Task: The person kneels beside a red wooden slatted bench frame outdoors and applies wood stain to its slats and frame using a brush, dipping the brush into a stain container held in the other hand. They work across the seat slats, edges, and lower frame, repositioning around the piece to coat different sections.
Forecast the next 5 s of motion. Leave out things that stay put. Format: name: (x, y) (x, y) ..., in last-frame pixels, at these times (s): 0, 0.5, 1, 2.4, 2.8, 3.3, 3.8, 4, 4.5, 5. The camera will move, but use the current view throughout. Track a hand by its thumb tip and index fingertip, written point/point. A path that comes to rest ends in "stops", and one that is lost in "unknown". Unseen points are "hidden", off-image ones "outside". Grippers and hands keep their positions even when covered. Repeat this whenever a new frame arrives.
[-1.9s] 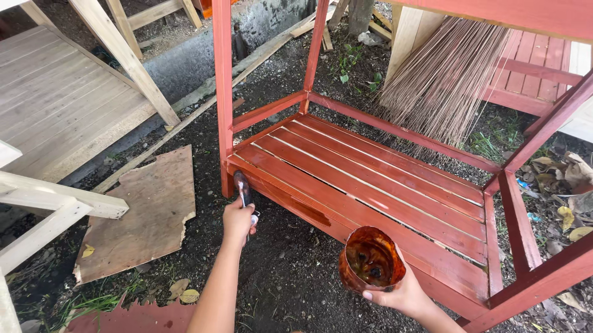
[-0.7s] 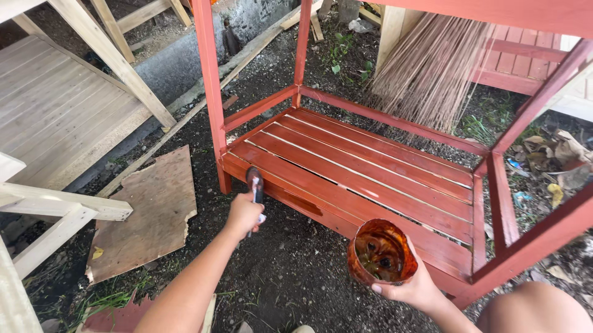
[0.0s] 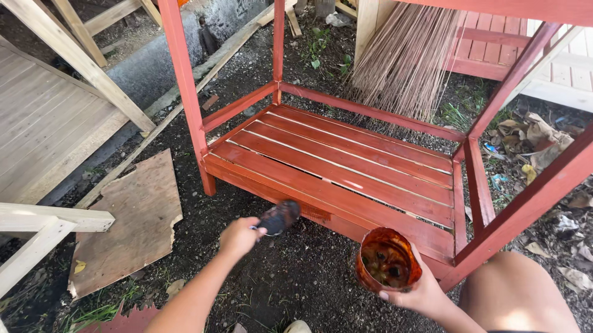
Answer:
paintbrush with white-wrapped handle: (267, 225) (215, 202) (227, 215) (276, 218) (311, 229) (390, 272) (305, 233) (315, 239) (424, 288) (399, 288)
cut plastic bottle stain container: (387, 262) (386, 260) (363, 247) (397, 257) (418, 271) (445, 287) (487, 315) (500, 324) (514, 320) (508, 320)
left hand: (264, 230)/(260, 230) (215, 208)/(207, 208) (224, 221)/(223, 222) (279, 220)/(269, 228) (313, 238)/(301, 245) (387, 282)/(368, 280) (303, 240)/(286, 243) (314, 248)/(297, 249) (419, 300)/(404, 299) (408, 301)/(397, 302)
right hand: (383, 295)/(391, 243) (381, 295)/(389, 240) (360, 280)/(365, 227) (392, 291)/(400, 239) (413, 305)/(425, 250) (436, 322)/(448, 270) outside/(495, 294) outside/(502, 306) outside/(507, 309) outside/(511, 303)

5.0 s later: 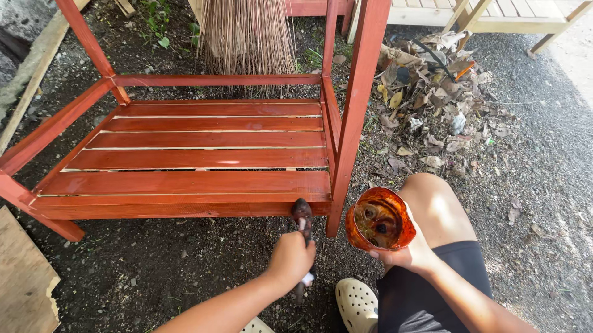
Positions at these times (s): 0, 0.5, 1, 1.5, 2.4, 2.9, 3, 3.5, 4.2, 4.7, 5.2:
paintbrush with white-wrapped handle: (303, 236) (298, 233) (282, 231) (276, 231) (130, 236) (157, 227) (163, 223) (229, 222) (181, 219) (278, 218) (232, 211)
cut plastic bottle stain container: (380, 221) (384, 222) (385, 224) (365, 225) (359, 224) (357, 224) (355, 222) (338, 217) (349, 212) (349, 202) (385, 207)
left hand: (312, 243)/(306, 248) (307, 244)/(295, 247) (285, 241)/(271, 240) (277, 241)/(264, 240) (144, 252)/(122, 256) (161, 241)/(149, 238) (167, 233)/(156, 232) (236, 228)/(228, 224) (191, 223)/(177, 226) (285, 222)/(272, 226) (239, 213)/(228, 214)
right hand: (372, 254)/(380, 207) (376, 255)/(385, 208) (376, 257)/(386, 208) (361, 259)/(367, 207) (356, 257)/(359, 205) (354, 257)/(357, 205) (352, 257)/(355, 204) (335, 252)/(339, 200) (345, 247)/(352, 194) (341, 235)/(353, 187) (376, 241)/(385, 199)

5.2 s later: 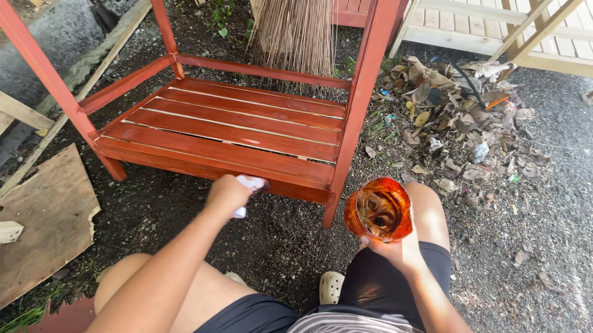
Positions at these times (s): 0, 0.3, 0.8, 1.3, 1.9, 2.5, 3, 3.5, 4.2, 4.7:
paintbrush with white-wrapped handle: (246, 187) (308, 198) (197, 182) (132, 172) (198, 193) (93, 170) (179, 173) (179, 196) (233, 166) hidden
cut plastic bottle stain container: (379, 211) (370, 208) (340, 202) (307, 198) (283, 197) (274, 198) (288, 192) (331, 172) (267, 186) (245, 176)
left hand: (252, 189)/(242, 189) (316, 199)/(312, 198) (199, 181)/(197, 184) (136, 169)/(124, 174) (204, 201)/(188, 201) (99, 176)/(82, 182) (174, 183)/(173, 180) (181, 201)/(171, 198) (211, 181)/(205, 168) (220, 211)/(221, 199)
right hand: (363, 239)/(382, 204) (353, 236)/(374, 201) (329, 231)/(342, 193) (300, 228)/(311, 185) (278, 227)/(286, 180) (270, 226)/(277, 180) (283, 220)/(293, 175) (318, 198)/(329, 166) (250, 216)/(268, 160) (237, 216)/(242, 166)

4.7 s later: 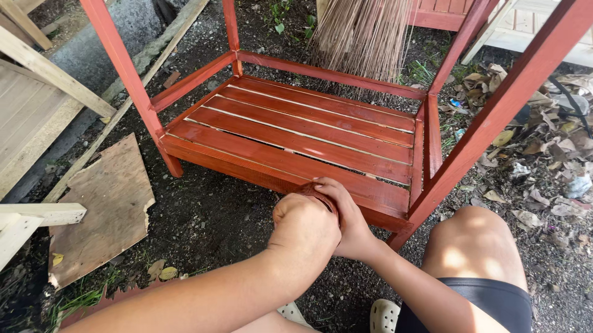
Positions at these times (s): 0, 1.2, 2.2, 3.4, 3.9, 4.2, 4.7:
paintbrush with white-wrapped handle: hidden (193, 157) (115, 4) (164, 122) (163, 140) (150, 93) outside
cut plastic bottle stain container: (320, 197) (250, 151) (263, 135) (273, 140) (278, 143) (267, 139) (276, 131)
left hand: (294, 235)/(295, 222) (201, 175)/(189, 155) (149, 33)/(143, 23) (169, 127)/(164, 120) (170, 142)/(166, 135) (157, 98)/(151, 87) (112, 10)/outside
right hand: (306, 239)/(319, 186) (250, 180)/(254, 128) (258, 163)/(266, 127) (266, 168)/(276, 131) (269, 173)/(278, 138) (258, 168)/(268, 127) (266, 161)/(276, 127)

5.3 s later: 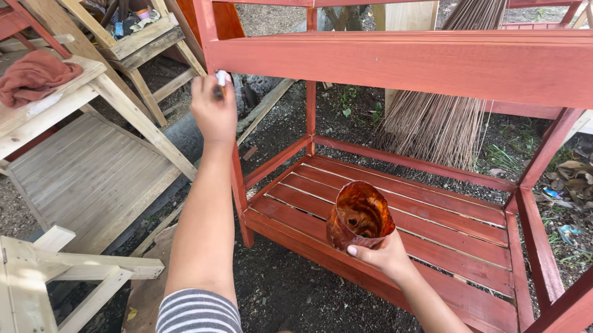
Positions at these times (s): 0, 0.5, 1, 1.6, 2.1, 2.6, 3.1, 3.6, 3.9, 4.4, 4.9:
paintbrush with white-wrapped handle: (221, 82) (239, 147) (250, 199) (251, 209) (252, 214) (266, 194) (268, 231) (213, 257) (221, 249) (285, 210) (423, 279)
cut plastic bottle stain container: (359, 217) (363, 228) (358, 234) (359, 235) (364, 234) (378, 234) (388, 231) (334, 238) (335, 233) (337, 228) (433, 266)
left hand: (231, 86)/(224, 86) (247, 156)/(241, 148) (259, 208)/(255, 202) (256, 214)/(253, 207) (255, 221)/(256, 211) (275, 203)/(276, 193) (277, 240)/(272, 228) (212, 248)/(208, 248) (219, 240)/(220, 237) (291, 237)/(292, 210) (406, 278)/(419, 278)
right hand: (351, 248)/(359, 210) (354, 258)/(361, 222) (350, 267)/(355, 230) (351, 267)/(356, 230) (356, 266)/(362, 230) (370, 263)/(377, 228) (380, 261)/(384, 228) (330, 268)/(333, 231) (331, 263)/(336, 227) (323, 262)/(344, 203) (390, 295)/(435, 240)

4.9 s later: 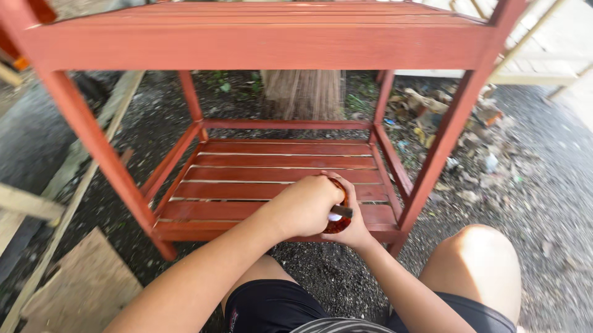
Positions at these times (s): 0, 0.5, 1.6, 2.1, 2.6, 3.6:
paintbrush with white-wrapped handle: (335, 213) (348, 244) (351, 173) (402, 123) (398, 138) (369, 230)
cut plastic bottle stain container: (337, 202) (356, 215) (416, 223) (459, 208) (464, 202) (469, 229)
left hand: (325, 217)/(333, 214) (345, 245)/(361, 237) (346, 163)/(347, 165) (391, 111)/(397, 117) (396, 130)/(398, 129) (375, 224)/(369, 225)
right hand: (315, 236)/(333, 182) (348, 246)/(362, 190) (399, 246)/(415, 219) (436, 231)/(455, 205) (442, 222)/(462, 197) (444, 247)/(484, 221)

